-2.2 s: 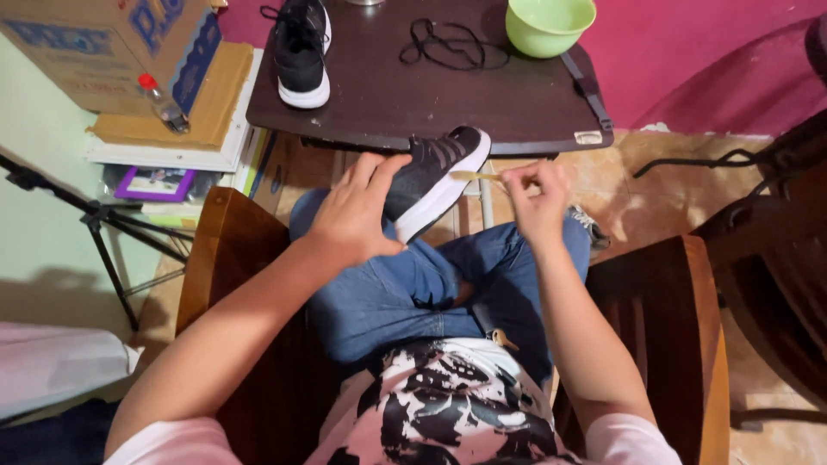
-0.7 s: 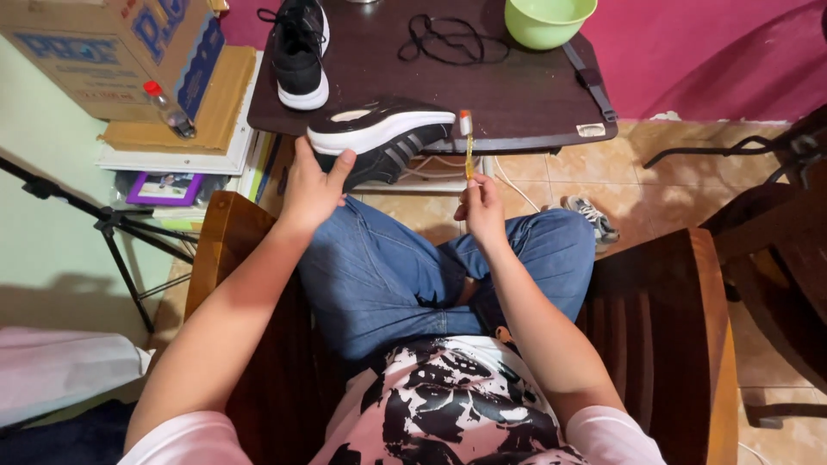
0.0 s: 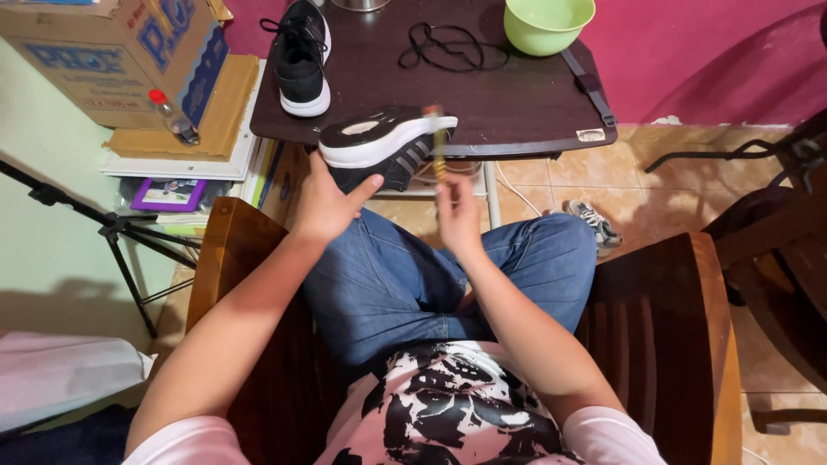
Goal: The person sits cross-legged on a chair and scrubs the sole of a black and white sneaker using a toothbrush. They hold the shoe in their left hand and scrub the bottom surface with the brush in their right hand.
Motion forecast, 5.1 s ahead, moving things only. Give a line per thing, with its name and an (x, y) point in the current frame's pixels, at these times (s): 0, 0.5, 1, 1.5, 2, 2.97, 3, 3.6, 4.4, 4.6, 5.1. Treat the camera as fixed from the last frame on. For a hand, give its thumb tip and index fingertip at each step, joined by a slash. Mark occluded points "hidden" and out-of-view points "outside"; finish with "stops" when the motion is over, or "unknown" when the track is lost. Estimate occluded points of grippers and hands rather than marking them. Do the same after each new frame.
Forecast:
black and white sneaker without laces: (382, 146) (408, 159) (423, 189) (435, 195) (403, 204) (381, 226) (382, 229) (410, 248) (404, 244) (397, 254) (353, 223)
yellow toothbrush: (438, 151) (486, 166) (474, 195) (485, 187) (534, 154) (445, 206) (451, 201) (483, 211) (485, 220) (484, 211) (434, 204)
left hand: (378, 175)/(330, 159) (372, 221)/(366, 149) (384, 238)/(407, 194) (392, 255)/(427, 210) (411, 223)/(388, 152) (381, 201)/(360, 153) (384, 207)/(363, 156) (417, 278)/(397, 213) (397, 254)/(353, 158) (386, 245)/(357, 165) (339, 165)/(319, 135)
right hand: (439, 187)/(440, 177) (481, 199)/(475, 194) (480, 197)/(462, 213) (489, 199)/(471, 214) (530, 187)/(511, 195) (467, 188)/(508, 172) (472, 183)/(504, 168) (518, 153)/(536, 161) (509, 171)/(520, 180) (521, 160)/(527, 177) (451, 212)/(433, 216)

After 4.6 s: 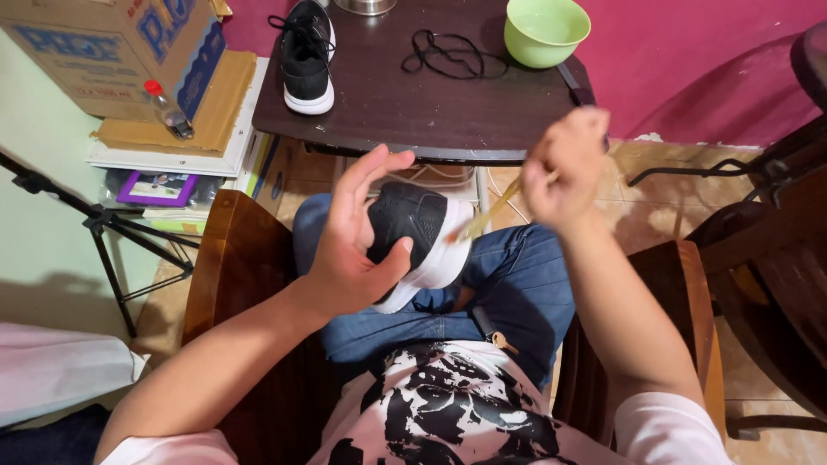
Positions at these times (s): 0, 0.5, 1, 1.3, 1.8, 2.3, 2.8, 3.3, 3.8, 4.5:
black and white sneaker without laces: (417, 243) (364, 215) (331, 202) (324, 197) (327, 202) (326, 203) (358, 214) (347, 202) (375, 238) (396, 248)
yellow toothbrush: (496, 207) (440, 202) (349, 197) (353, 191) (367, 186) (366, 194) (417, 210) (408, 219) (404, 239) (422, 229)
left hand: (405, 234)/(383, 153) (353, 157)/(336, 126) (295, 123)/(308, 126) (283, 122)/(294, 127) (296, 135)/(301, 136) (287, 141)/(297, 138) (333, 148)/(345, 142) (290, 159)/(302, 159) (297, 210)/(320, 197) (327, 221)/(355, 219)
right hand: (537, 159)/(539, 176) (456, 211)/(437, 214) (372, 231)/(366, 209) (368, 227)/(359, 204) (380, 217)/(376, 196) (377, 230)/(376, 207) (408, 236)/(398, 230) (406, 240)/(401, 229) (429, 277)/(421, 255) (449, 275)/(442, 253)

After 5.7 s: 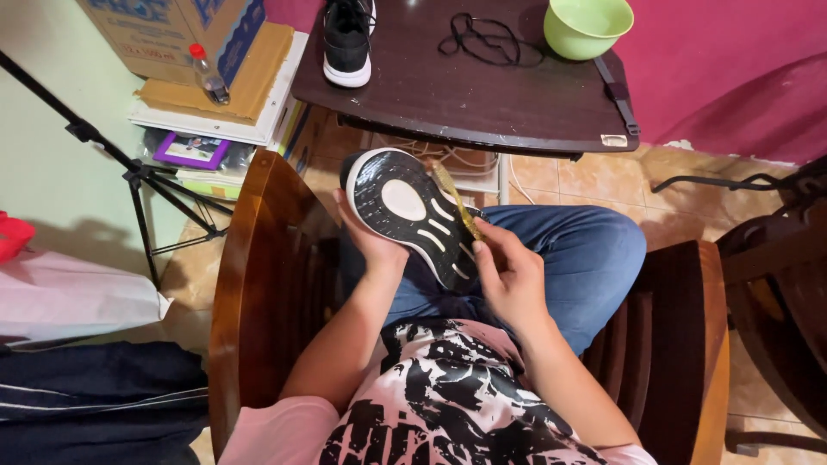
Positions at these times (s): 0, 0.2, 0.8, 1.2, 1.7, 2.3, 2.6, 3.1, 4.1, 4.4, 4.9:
black and white sneaker without laces: (413, 216) (419, 213) (419, 217) (422, 219) (425, 219) (428, 226) (427, 226) (425, 223) (420, 218) (425, 223) (416, 218)
yellow toothbrush: (459, 207) (448, 213) (453, 217) (438, 215) (430, 191) (438, 157) (444, 191) (440, 194) (431, 191) stops
left hand: (340, 186)/(365, 170) (348, 181)/(369, 169) (350, 185)/(363, 165) (360, 179)/(332, 164) (360, 169)/(378, 164) (370, 157)/(390, 154) (358, 157)/(342, 142) (359, 162)/(353, 138) (358, 164)/(360, 141) (363, 164)/(358, 142) (342, 173)/(357, 144)
right hand: (474, 252)/(468, 231) (472, 252)/(466, 230) (474, 255)/(470, 234) (455, 240)/(447, 222) (469, 200)/(456, 193) (484, 158)/(491, 160) (486, 189)/(478, 184) (473, 185)/(473, 184) (469, 187)/(471, 187) (474, 180)/(469, 181) (474, 200)/(464, 195)

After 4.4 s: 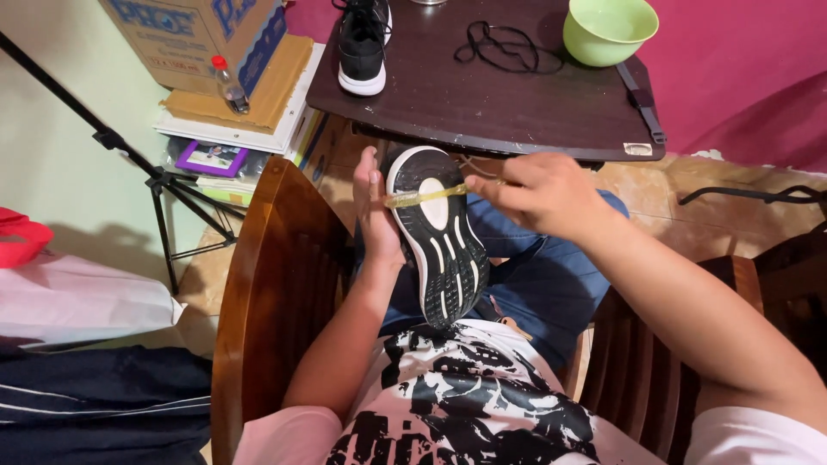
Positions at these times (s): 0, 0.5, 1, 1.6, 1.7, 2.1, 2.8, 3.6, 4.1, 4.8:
black and white sneaker without laces: (435, 232) (426, 227) (423, 225) (418, 226) (411, 224) (410, 225) (404, 225) (397, 225) (410, 233) (401, 221)
yellow toothbrush: (439, 194) (440, 199) (438, 203) (463, 174) (463, 211) (464, 212) (461, 199) (457, 180) (462, 158) (447, 205)
left hand: (372, 171)/(368, 150) (350, 181)/(367, 151) (341, 184)/(367, 164) (340, 173)/(366, 168) (335, 173)/(358, 168) (332, 164)/(364, 164) (325, 167)/(363, 158) (317, 164)/(357, 157) (337, 162)/(368, 167) (311, 181)/(338, 165)
right hand: (486, 188)/(481, 189) (486, 208)/(476, 204) (485, 212)/(467, 204) (496, 194)/(486, 179) (502, 205)/(491, 202) (501, 200)/(505, 204) (498, 185)/(502, 181) (489, 174)/(490, 171) (496, 149)/(495, 146) (476, 208)/(470, 201)

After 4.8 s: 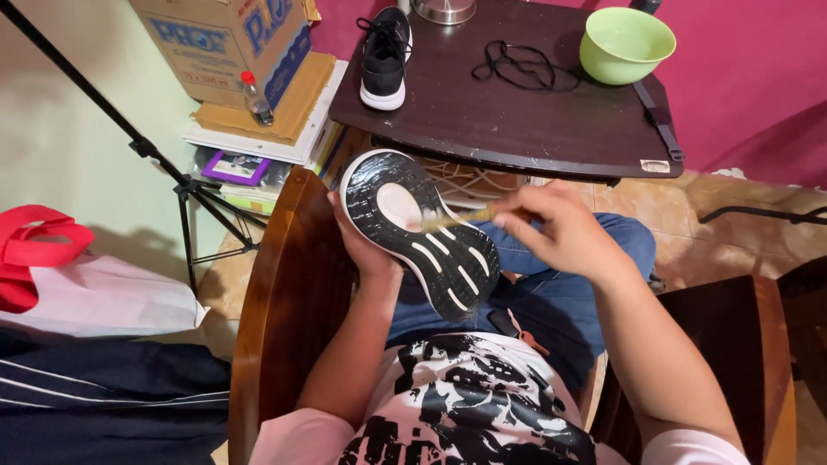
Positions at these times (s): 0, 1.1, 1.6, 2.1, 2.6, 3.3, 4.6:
black and white sneaker without laces: (417, 232) (398, 219) (401, 221) (417, 229) (438, 238) (415, 224) (444, 243)
yellow toothbrush: (463, 218) (481, 233) (469, 241) (465, 236) (460, 231) stops
left hand: (333, 192)/(359, 177) (316, 191)/(336, 165) (315, 195)/(335, 173) (338, 198)/(363, 178) (371, 192)/(393, 185) (338, 195)/(355, 176) (374, 180)/(383, 161)
right hand: (491, 221)/(485, 215) (523, 251)/(524, 246) (502, 264)/(496, 254) (498, 270)/(494, 256) (489, 261)/(481, 247) (493, 264)/(491, 252) (497, 224)/(491, 218)

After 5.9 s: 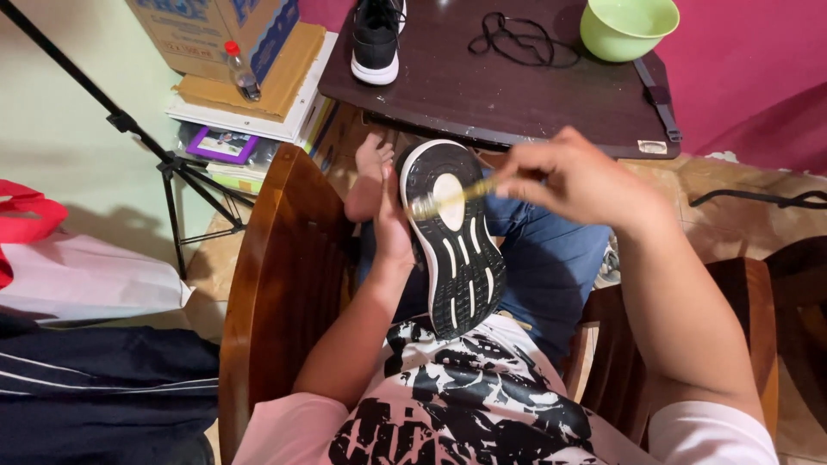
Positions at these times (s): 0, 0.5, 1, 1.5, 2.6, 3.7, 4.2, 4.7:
black and white sneaker without laces: (451, 235) (441, 229) (439, 233) (424, 223) (468, 174) (485, 196) (484, 192) (473, 198)
yellow toothbrush: (465, 194) (459, 197) (497, 168) (489, 216) (496, 158) (523, 183) (524, 180) (520, 166)
left hand: (390, 170)/(410, 158) (364, 160)/(393, 141) (366, 168)/(384, 132) (348, 171)/(374, 150) (422, 84)/(407, 122) (455, 162)/(457, 154) (473, 269)/(452, 209) (431, 244)/(433, 216)
right hand: (497, 198)/(499, 196) (500, 194)/(498, 193) (540, 177)/(533, 171) (523, 216)/(520, 209) (527, 173)/(524, 162) (507, 214)/(512, 200) (505, 207)/(508, 196) (532, 190)/(521, 171)

